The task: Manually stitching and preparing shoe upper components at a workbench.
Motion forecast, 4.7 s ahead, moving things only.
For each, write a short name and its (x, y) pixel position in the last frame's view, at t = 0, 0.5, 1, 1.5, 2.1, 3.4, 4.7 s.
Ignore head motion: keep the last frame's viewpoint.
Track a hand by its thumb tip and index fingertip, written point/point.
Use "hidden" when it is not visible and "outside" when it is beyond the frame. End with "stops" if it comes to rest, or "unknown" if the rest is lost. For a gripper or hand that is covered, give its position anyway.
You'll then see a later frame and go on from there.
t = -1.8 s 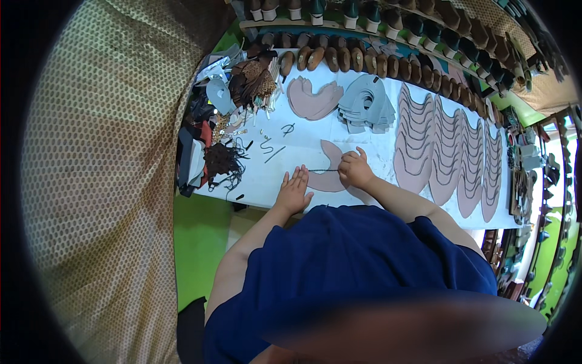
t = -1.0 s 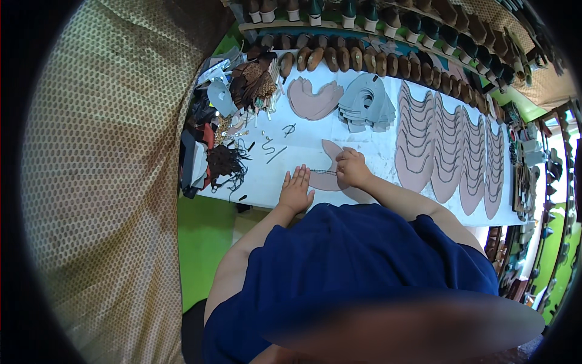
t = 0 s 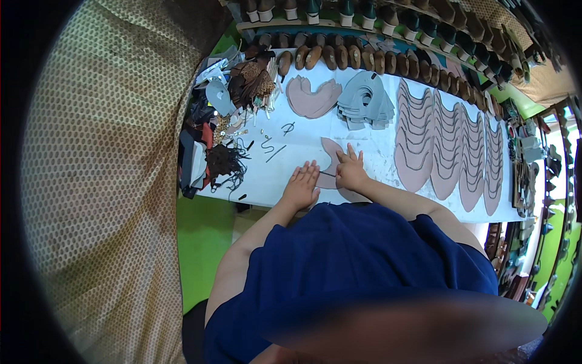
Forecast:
thin black tape strip: (287, 128) (287, 128) (287, 128) (287, 128) (287, 128) (323, 116) (359, 145)
left hand: (317, 188)/(315, 165) (318, 191)/(322, 171) (318, 188)/(324, 167) (324, 190)/(328, 168) (314, 190)/(310, 164) (285, 180)/(269, 162) (300, 185)/(303, 178)
right hand: (340, 177)/(340, 176) (338, 168)/(339, 166) (335, 167)/(333, 155) (335, 162)/(333, 154) (336, 159)/(336, 155) (326, 117)/(327, 116) (355, 183)/(350, 179)

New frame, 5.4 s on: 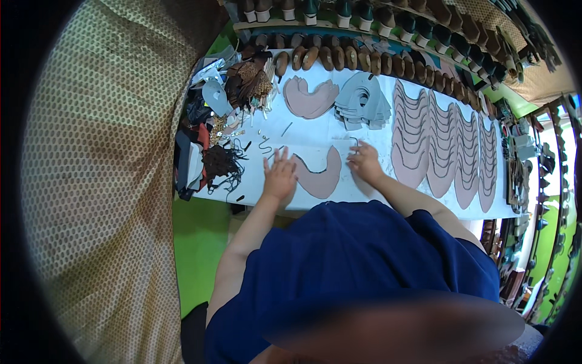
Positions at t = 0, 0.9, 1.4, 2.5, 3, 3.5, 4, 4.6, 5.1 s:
thin black tape strip: (306, 168) (300, 158) stops
thin black tape strip: (356, 143) (325, 167) (324, 168) (331, 157) (327, 154) (328, 151) (330, 148) (330, 146) (326, 156)
left hand: (294, 174)/(292, 155) (323, 194)/(323, 171) (323, 194)/(323, 171) (324, 188)/(327, 170) (326, 189)/(327, 169) (327, 187)/(326, 170) (329, 181)/(328, 163) (325, 180)/(325, 157) (283, 184)/(272, 163)
right hand: (350, 165)/(349, 161) (332, 169)/(329, 166) (328, 169)/(322, 162) (341, 145)/(334, 138) (327, 143)/(319, 137) (328, 143)/(322, 137) (332, 145)/(325, 138) (337, 149)/(332, 144) (333, 172)/(328, 149)

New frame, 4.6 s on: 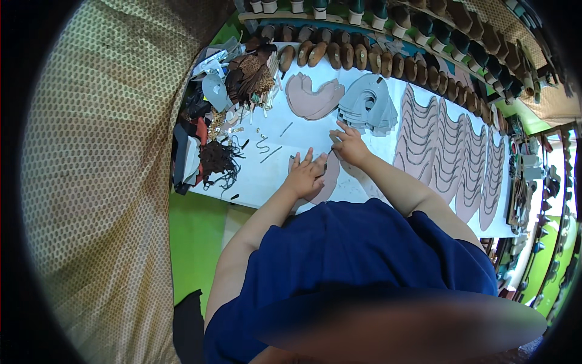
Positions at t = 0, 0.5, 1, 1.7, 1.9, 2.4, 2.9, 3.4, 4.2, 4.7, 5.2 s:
pink U-shaped shoe upper: (326, 186) (326, 186) (326, 186) (326, 186) (326, 186) (313, 180) (401, 167) (492, 202) (479, 213) (485, 219) (485, 219)
thin black tape strip: (297, 164) (297, 164) (297, 164) (297, 164) (297, 164) (302, 174) hidden hidden (484, 213) (484, 218) (484, 218)
thin black tape strip: (329, 153) (324, 164) (324, 164) (325, 165) (325, 166) (326, 167) hidden hidden (491, 212) (492, 218) (492, 218)
left hand: (323, 183)/(325, 160) (280, 184)/(270, 161) (281, 182)/(272, 162) unknown
right hand: (339, 152)/(334, 146) (332, 176)/(329, 151) (322, 196)/(314, 170) (298, 179)/(294, 152) (312, 176)/(310, 147) (322, 199)/(315, 196) (417, 175)/(414, 162) (502, 210)/(502, 202) (473, 222)/(472, 215) (471, 229)/(471, 222) (475, 219)/(474, 220)

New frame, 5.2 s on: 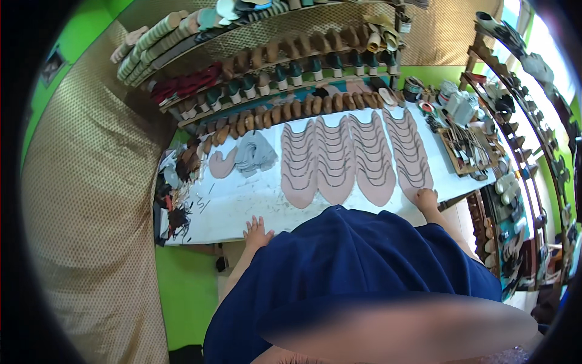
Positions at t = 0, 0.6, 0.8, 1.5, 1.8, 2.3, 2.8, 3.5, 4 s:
pink U-shaped shoe upper: (222, 167) (222, 167) (222, 167) (224, 169) (219, 160) (219, 163) (221, 164) (212, 150) (212, 166)
right hand: (417, 194)/(419, 197) (347, 174)/(349, 175) (292, 177)/(294, 175) (236, 177)/(237, 175) (227, 151)/(230, 150) (225, 159)/(228, 158) (234, 163)/(233, 162) (220, 142)/(221, 138) (227, 182)/(223, 183)

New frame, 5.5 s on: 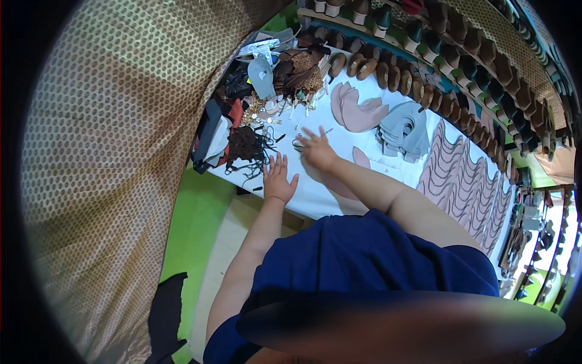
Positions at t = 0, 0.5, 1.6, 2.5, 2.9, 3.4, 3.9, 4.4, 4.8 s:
short black tape strip: (299, 150) (369, 164) (285, 150) (299, 150) hidden hidden hidden hidden hidden
long black tape strip: hidden hidden (244, 168) (259, 132) (281, 154) (333, 168) (365, 187) (375, 193) (380, 193)
right hand: (306, 158)/(297, 153) (366, 159)/(364, 159) (289, 153)/(288, 151) (309, 145)/(310, 141) (303, 148)/(304, 140) (335, 164)/(340, 162) (368, 174)/(372, 172) (383, 186)/(387, 182) (384, 192)/(387, 190)

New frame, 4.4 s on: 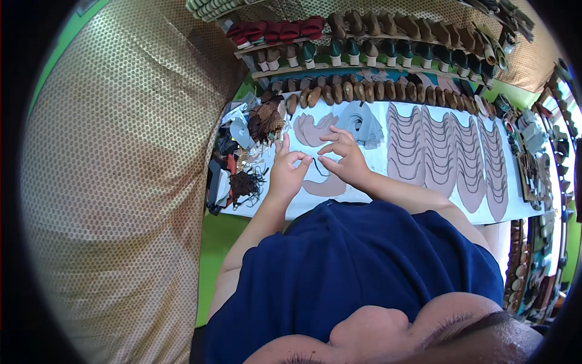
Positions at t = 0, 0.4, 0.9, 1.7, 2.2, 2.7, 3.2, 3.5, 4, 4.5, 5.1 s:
long black tape strip: (319, 169) (321, 167) (319, 169) (331, 174) (345, 190) (306, 187) (304, 186) (305, 185) (326, 182) stops
left hand: (311, 159)/(308, 159) (314, 160)/(312, 160) (312, 163)/(311, 160) (285, 158)/(259, 140) (306, 197)/(292, 181) (306, 201)/(296, 184) (307, 200)/(301, 183) (306, 200)/(304, 185) (304, 200)/(297, 183) (310, 199)/(298, 182) (316, 197)/(305, 182)
right hand: (321, 161)/(322, 157) (323, 165)/(325, 162) (318, 166)/(321, 164) (341, 153)/(341, 150) (346, 183)/(347, 180) (310, 186)/(304, 177) (307, 186)/(305, 179) (307, 184)/(306, 179) (351, 175)/(349, 172) (353, 180)/(352, 178) (353, 180)/(348, 174)

